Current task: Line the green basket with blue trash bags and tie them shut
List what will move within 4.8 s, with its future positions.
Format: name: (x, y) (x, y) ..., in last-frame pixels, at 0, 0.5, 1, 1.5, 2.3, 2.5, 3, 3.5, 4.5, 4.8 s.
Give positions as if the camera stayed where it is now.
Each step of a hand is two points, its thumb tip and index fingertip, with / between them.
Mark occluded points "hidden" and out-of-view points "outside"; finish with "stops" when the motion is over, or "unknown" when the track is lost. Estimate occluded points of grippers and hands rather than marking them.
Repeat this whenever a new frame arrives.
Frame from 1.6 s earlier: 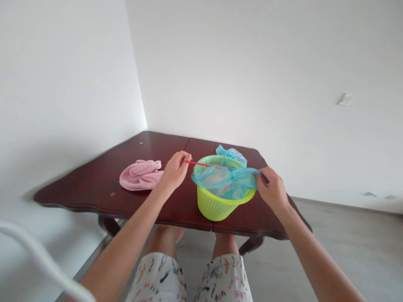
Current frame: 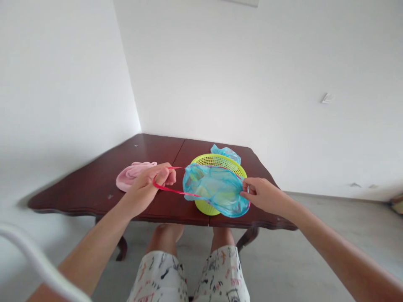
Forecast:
blue drawstring trash bag: (215, 188) (219, 190) (227, 169) (220, 159) (221, 168) (218, 171) (214, 171) (218, 182) (218, 171) (220, 161)
right hand: (243, 194)/(248, 194) (245, 189)/(248, 186) (271, 145)/(267, 151) (260, 115)/(264, 91) (244, 135)/(234, 113) (240, 124)/(239, 127) (231, 161)/(230, 164) (237, 137)/(227, 147) (215, 181)/(215, 173) (228, 143)/(228, 147)

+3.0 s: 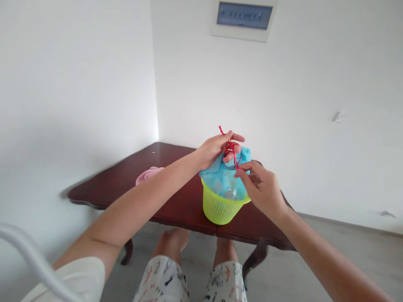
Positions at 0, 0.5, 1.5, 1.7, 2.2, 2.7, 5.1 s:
blue drawstring trash bag: (224, 178) (228, 186) (228, 179) (230, 171) (221, 124) (207, 157) (208, 158)
green plastic mesh basket: (224, 204) (224, 204) (224, 204) (224, 204) (224, 204) (224, 204) (224, 195)
pink towel: (148, 175) (148, 175) (148, 175) (148, 175) (148, 175) (148, 175) (214, 173)
left hand: (237, 130)/(242, 145) (250, 152)/(266, 156) (222, 189)/(235, 179) (216, 202)/(213, 181) (196, 200)/(190, 182) (198, 206)/(198, 198) (223, 201)/(208, 179)
right hand: (240, 169)/(239, 172) (246, 150)/(237, 158) (225, 188)/(225, 181) (238, 155)/(238, 158) (220, 130)/(223, 115) (213, 160)/(217, 164) (211, 185)/(213, 185)

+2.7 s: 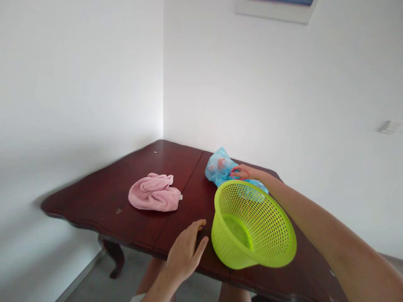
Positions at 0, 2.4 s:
blue drawstring trash bag: (220, 167) (227, 176)
pink towel: (154, 194) (228, 206)
left hand: (205, 237)/(206, 222) (247, 247)/(223, 204)
right hand: (228, 173)/(233, 177) (230, 218)/(233, 218)

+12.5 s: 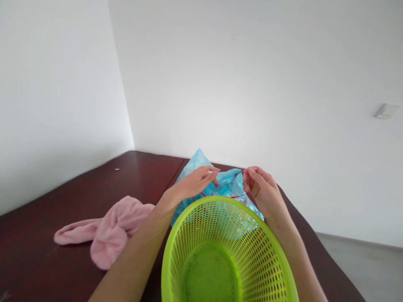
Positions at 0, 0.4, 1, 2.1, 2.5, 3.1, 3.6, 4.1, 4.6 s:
blue drawstring trash bag: (230, 185) (228, 184) (236, 187) (219, 184) (225, 185) (224, 185) (226, 188) (226, 184) (228, 187)
left hand: (217, 174)/(217, 187) (221, 178)/(223, 174) (232, 191)/(230, 194) (197, 154)/(190, 146) (220, 181)/(220, 164) (224, 181)/(226, 172) (215, 185)/(220, 182) (193, 172)/(204, 168) (186, 168)/(196, 172)
right hand: (248, 170)/(247, 175) (244, 175)/(238, 169) (237, 177)/(239, 160) (233, 184)/(237, 185) (232, 182)/(236, 180) (227, 180)/(233, 182) (229, 186)/(228, 178) (256, 179)/(252, 172) (264, 179)/(257, 182)

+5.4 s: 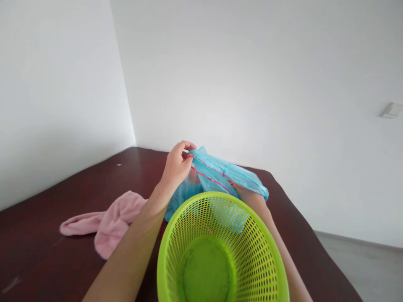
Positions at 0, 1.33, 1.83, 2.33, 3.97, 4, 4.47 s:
blue drawstring trash bag: (227, 177) (233, 186) (232, 182) hidden (257, 205) (266, 213) (309, 260)
crumpled orange and white plastic wrappers: hidden hidden (231, 182) (253, 165) (185, 145) (184, 146) (166, 184)
left hand: (190, 156)/(196, 150) (206, 167)/(208, 167) (215, 179)/(219, 171) unknown

